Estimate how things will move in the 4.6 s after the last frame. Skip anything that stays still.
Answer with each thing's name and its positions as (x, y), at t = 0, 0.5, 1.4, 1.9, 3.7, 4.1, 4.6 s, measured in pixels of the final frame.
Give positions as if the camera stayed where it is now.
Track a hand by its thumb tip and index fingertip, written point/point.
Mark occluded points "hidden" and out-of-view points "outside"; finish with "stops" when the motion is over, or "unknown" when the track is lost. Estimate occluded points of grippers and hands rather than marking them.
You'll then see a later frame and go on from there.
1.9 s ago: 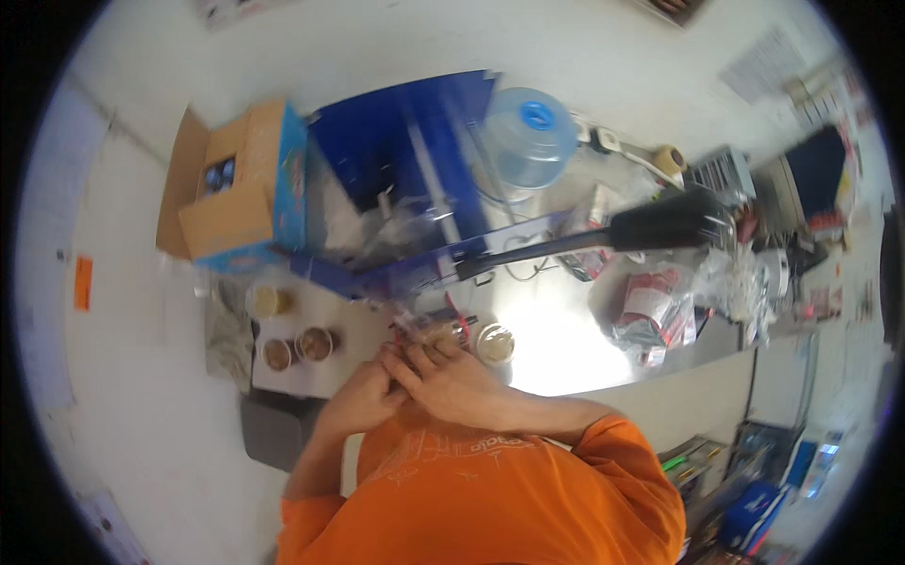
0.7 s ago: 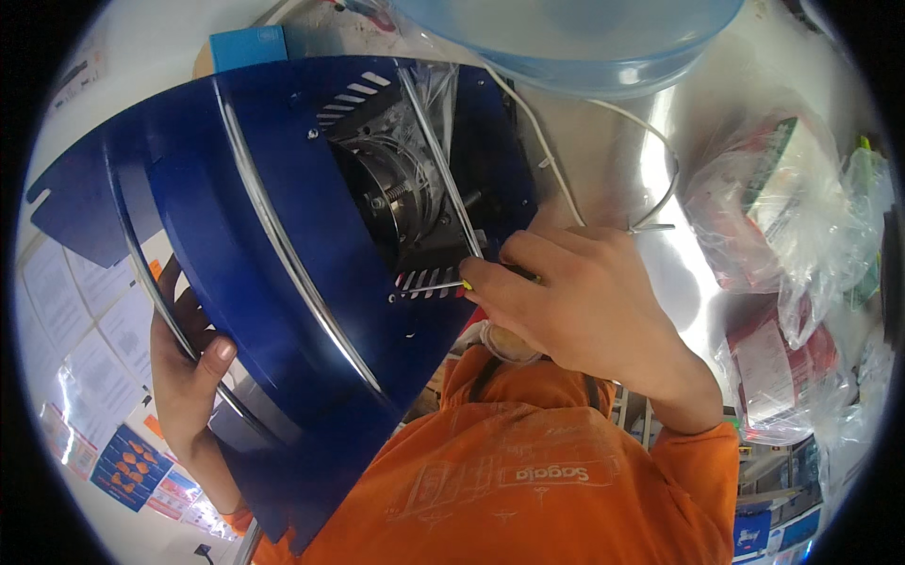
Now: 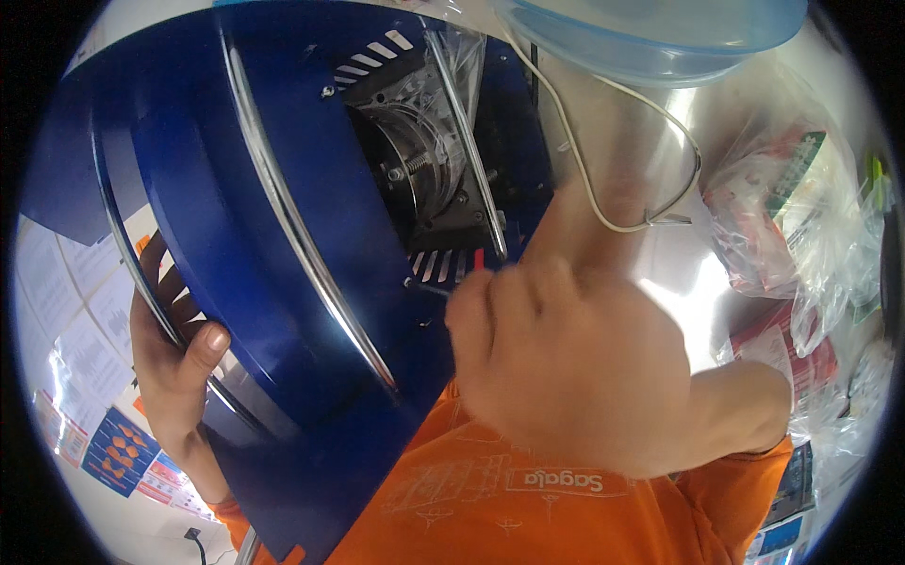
black and yellow-green screwdriver: (441, 292) (496, 280) (485, 294) (487, 296) (480, 288) (436, 285) (465, 280)
right hand: (517, 322)/(514, 301) (518, 293)/(510, 271) (555, 318)/(543, 282) (518, 317)/(543, 295) (504, 329)/(527, 290) (487, 290)/(529, 287) (467, 287)/(517, 289)

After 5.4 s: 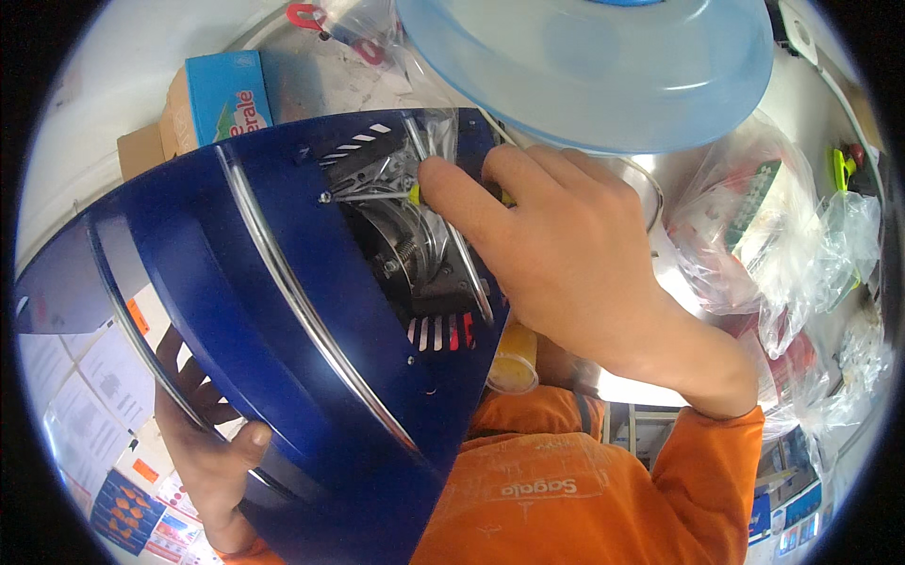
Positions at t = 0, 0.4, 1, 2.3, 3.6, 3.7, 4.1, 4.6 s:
right hand: (494, 216)/(445, 182) (471, 218)/(448, 186) (492, 215)/(431, 182) (390, 174)/(386, 168) (395, 164)/(402, 160) (387, 164)/(394, 163) (396, 166)/(400, 167) (397, 171)/(398, 177)

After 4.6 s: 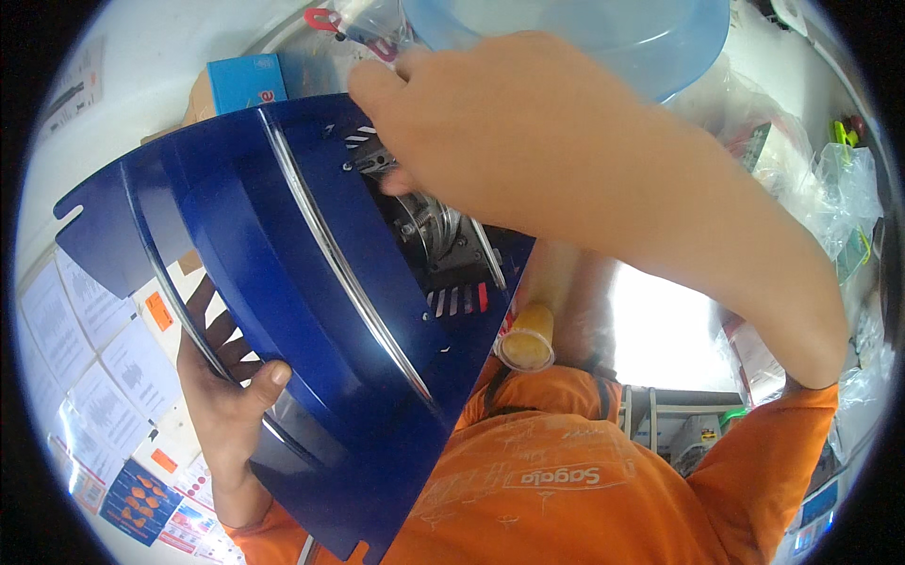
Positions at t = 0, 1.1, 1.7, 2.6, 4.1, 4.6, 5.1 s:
blue cup sealing machine: (328, 280) (333, 278) (330, 279) (322, 276) (271, 374) (269, 293) (242, 331)
black and yellow-green screwdriver: hidden hidden hidden (474, 85) (489, 503) (351, 513) (323, 453)
left hand: (292, 354)/(215, 281) (294, 353)/(215, 275) (295, 355)/(219, 279) (295, 360)/(216, 286) (118, 284)/(118, 237) (142, 231)/(157, 195) (143, 232)/(159, 207)
right hand: (418, 135)/(419, 143) (406, 141)/(425, 133) (415, 161)/(462, 152) (425, 157)/(421, 132) (408, 499)/(462, 485) (294, 444)/(364, 514) (311, 388)/(296, 435)

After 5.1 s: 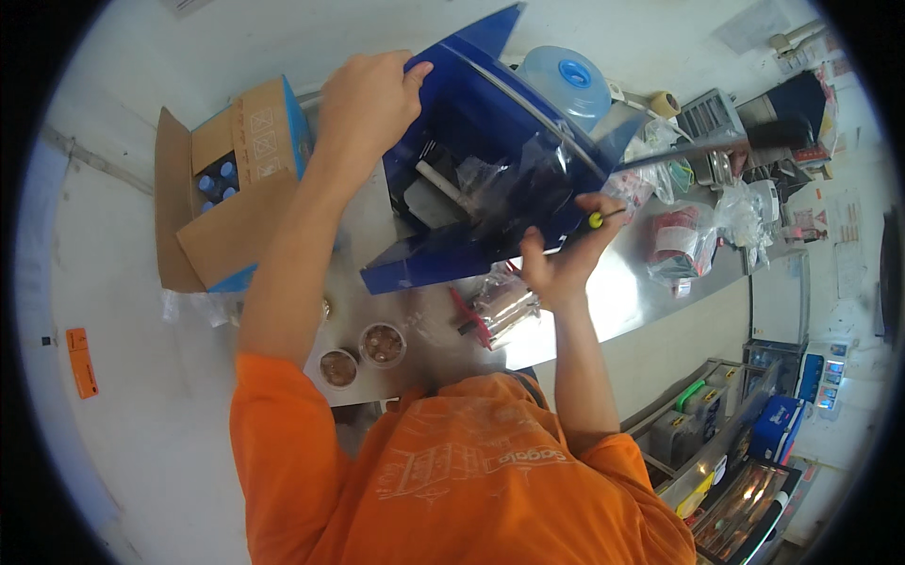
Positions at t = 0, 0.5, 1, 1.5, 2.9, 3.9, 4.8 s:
blue cup sealing machine: (481, 177) (485, 177) (494, 173) (489, 178) (503, 182) (471, 192) (474, 195)
black and yellow-green screwdriver: (595, 220) (643, 199) (540, 199) (557, 216) (530, 59) (515, 54) (525, 58)
left hand: (427, 67)/(406, 75) (400, 156)/(375, 134) (434, 293)/(406, 259) (431, 295)/(412, 263) (516, 243)/(528, 216) (498, 201)/(459, 163) (279, 340)/(271, 330)
right hand: (535, 229)/(584, 197) (587, 198)/(646, 164) (560, 194)/(562, 184) (562, 254)/(570, 188) (521, 107)/(550, 83) (505, 111)/(525, 86) (505, 97)/(523, 79)

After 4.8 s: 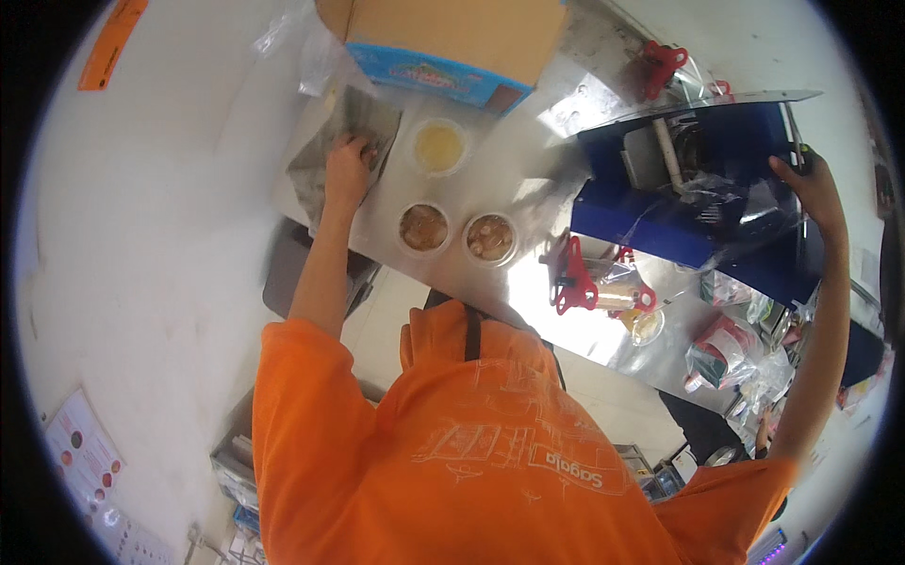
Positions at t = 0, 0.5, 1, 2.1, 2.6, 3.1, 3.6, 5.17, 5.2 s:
blue cup sealing machine: (700, 198) (717, 201) (717, 201) (711, 200) (708, 196) (724, 193) (715, 201) stops
black and yellow-green screwdriver: (803, 155) (871, 245) (847, 191) (816, 166) stops
small silver screw: hidden hidden hidden (699, 132) (674, 201) (690, 159) (700, 130) hidden hidden
left hand: (364, 152)/(364, 136) (349, 157)/(340, 141) (694, 150)/(691, 142) (696, 133)/(698, 131) (666, 180)/(672, 194) (682, 150)/(675, 158) (699, 129)/(696, 128) stops
right hand: (772, 160)/(784, 160) (829, 212)/(854, 201) (808, 175)/(823, 169) (774, 177)/(790, 166) (773, 174)/(788, 164) (773, 175)/(788, 176) stops

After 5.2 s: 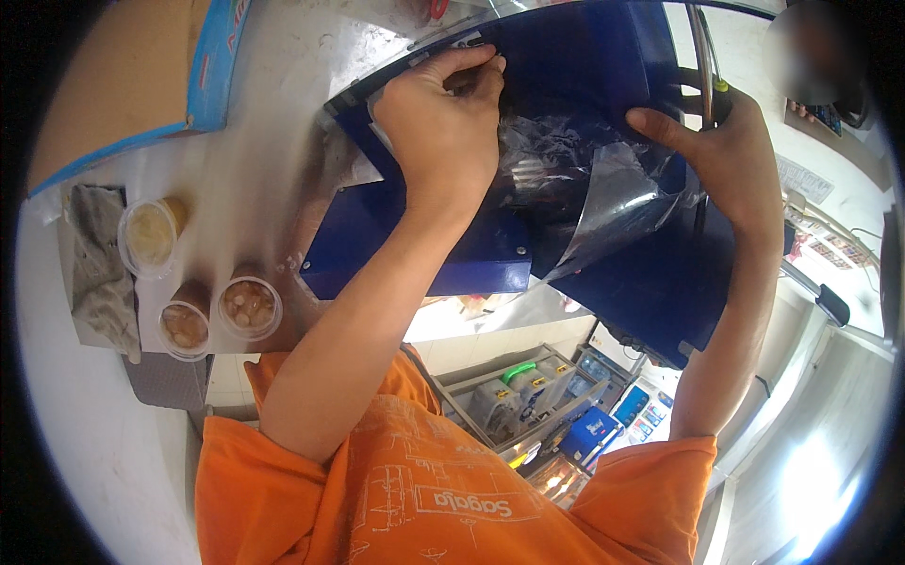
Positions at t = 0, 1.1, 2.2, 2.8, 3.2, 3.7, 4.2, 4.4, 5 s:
left hand: (496, 65)/(486, 58) (505, 63)/(482, 58) (507, 52)/(485, 56) (507, 50)/(487, 76) (502, 53)/(477, 63) (501, 63)/(484, 72) (497, 59)/(486, 70) stops

